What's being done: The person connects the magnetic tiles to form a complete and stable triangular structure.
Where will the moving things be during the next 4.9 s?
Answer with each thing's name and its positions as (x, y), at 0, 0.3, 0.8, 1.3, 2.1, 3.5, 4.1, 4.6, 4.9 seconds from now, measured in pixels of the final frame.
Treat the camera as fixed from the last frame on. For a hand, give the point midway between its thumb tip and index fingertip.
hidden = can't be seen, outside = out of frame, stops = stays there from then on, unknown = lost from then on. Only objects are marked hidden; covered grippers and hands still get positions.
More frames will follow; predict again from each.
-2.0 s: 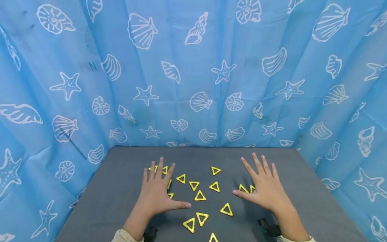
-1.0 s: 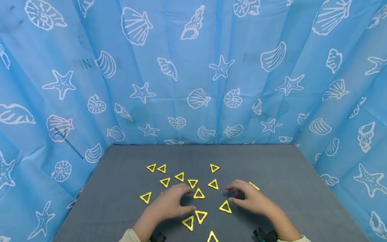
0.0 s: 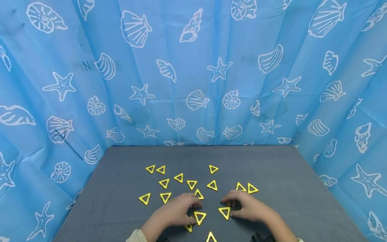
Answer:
yellow and red triangular magnetic tile: (225, 212) (225, 212) (224, 211) (217, 209) (209, 208) (201, 206) (200, 205) stops
left hand: (203, 215) (204, 217) (204, 217) (205, 217) (207, 212) (202, 209) (200, 209) stops
right hand: (228, 209) (229, 212) (230, 211) (221, 209) (213, 208) (217, 186) (215, 186) (214, 184) (215, 189)

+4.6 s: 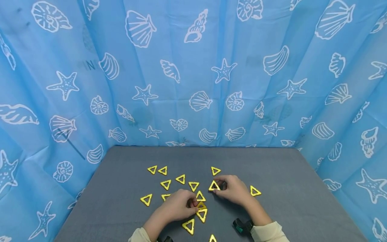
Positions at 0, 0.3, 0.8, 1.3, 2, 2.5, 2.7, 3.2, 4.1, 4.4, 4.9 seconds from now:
yellow and red triangular magnetic tile: (201, 206) (201, 205) (200, 205) (200, 205) (201, 208) (201, 209) (201, 209) (201, 208) (200, 211) (202, 213) (203, 214)
yellow and red triangular magnetic tile: (214, 186) (215, 192) (215, 206) (212, 212) (210, 209) (206, 208) (207, 208) (206, 206) (206, 209) stops
right hand: (217, 186) (217, 191) (217, 206) (214, 212) (211, 210) (208, 210) (209, 209) (211, 208) (239, 191) (244, 193) (244, 195)

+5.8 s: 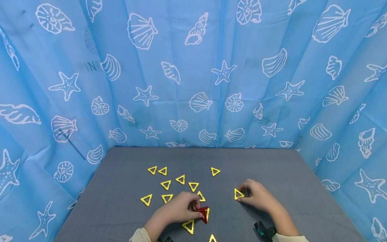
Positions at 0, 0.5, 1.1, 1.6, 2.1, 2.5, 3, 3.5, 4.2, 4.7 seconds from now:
yellow and red triangular magnetic tile: (238, 194) (237, 195) (231, 200) (221, 207) (212, 209) (208, 207) stops
left hand: (204, 214) (205, 214) (205, 214) (205, 214) (204, 212) (204, 211) (205, 211) (206, 211) (202, 194) (203, 196)
right hand: (241, 197) (239, 197) (234, 200) (225, 207) (216, 209) (211, 207) (210, 207) (211, 205) (233, 186) (260, 185)

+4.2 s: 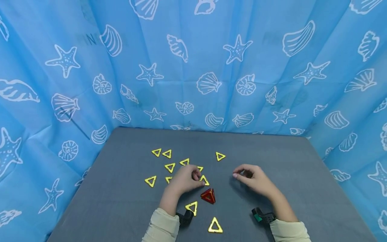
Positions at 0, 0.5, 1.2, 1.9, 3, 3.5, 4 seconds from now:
yellow and red triangular magnetic tile: (259, 179) (259, 179) (258, 176) (237, 175) (211, 178) stops
right hand: (238, 175) (266, 174) (265, 178) (244, 176) (220, 176) stops

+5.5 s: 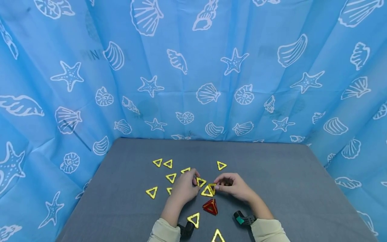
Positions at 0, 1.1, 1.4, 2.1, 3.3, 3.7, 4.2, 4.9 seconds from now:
yellow and red triangular magnetic tile: (212, 188) (212, 189) (211, 189) (208, 186) (203, 187) (202, 185) stops
yellow and red triangular magnetic tile: (201, 182) (208, 189) (208, 190) (205, 188) (202, 192) (202, 190) stops
yellow and red triangular magnetic tile: (221, 165) (221, 165) (221, 165) (221, 165) (220, 169) (217, 172) (215, 185) (212, 185)
left hand: (204, 183) (212, 188) (212, 189) (212, 188) (204, 192) (204, 190) stops
right hand: (219, 185) (219, 185) (219, 185) (228, 167) (226, 170) (224, 173) (220, 178) (215, 178)

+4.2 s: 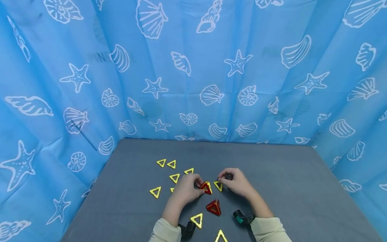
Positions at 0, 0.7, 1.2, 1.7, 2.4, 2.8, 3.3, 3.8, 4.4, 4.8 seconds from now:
yellow and red triangular magnetic tile: (197, 220) (197, 220) (197, 220) (197, 220) (197, 220) (197, 220) (197, 220) (198, 222) (198, 228) (198, 228)
yellow and red triangular magnetic tile: (221, 237) (221, 237) (221, 237) (221, 237) (221, 237) (221, 237) (221, 237) (221, 237) (219, 236) (217, 229)
left hand: (208, 189) (209, 188) (209, 188) (210, 189) (203, 183) (196, 187) (201, 216) (203, 227) (200, 231) (201, 232)
right hand: (223, 179) (219, 179) (215, 181) (214, 184) (218, 184) (228, 194) (235, 218) (229, 240) (226, 238) (224, 231)

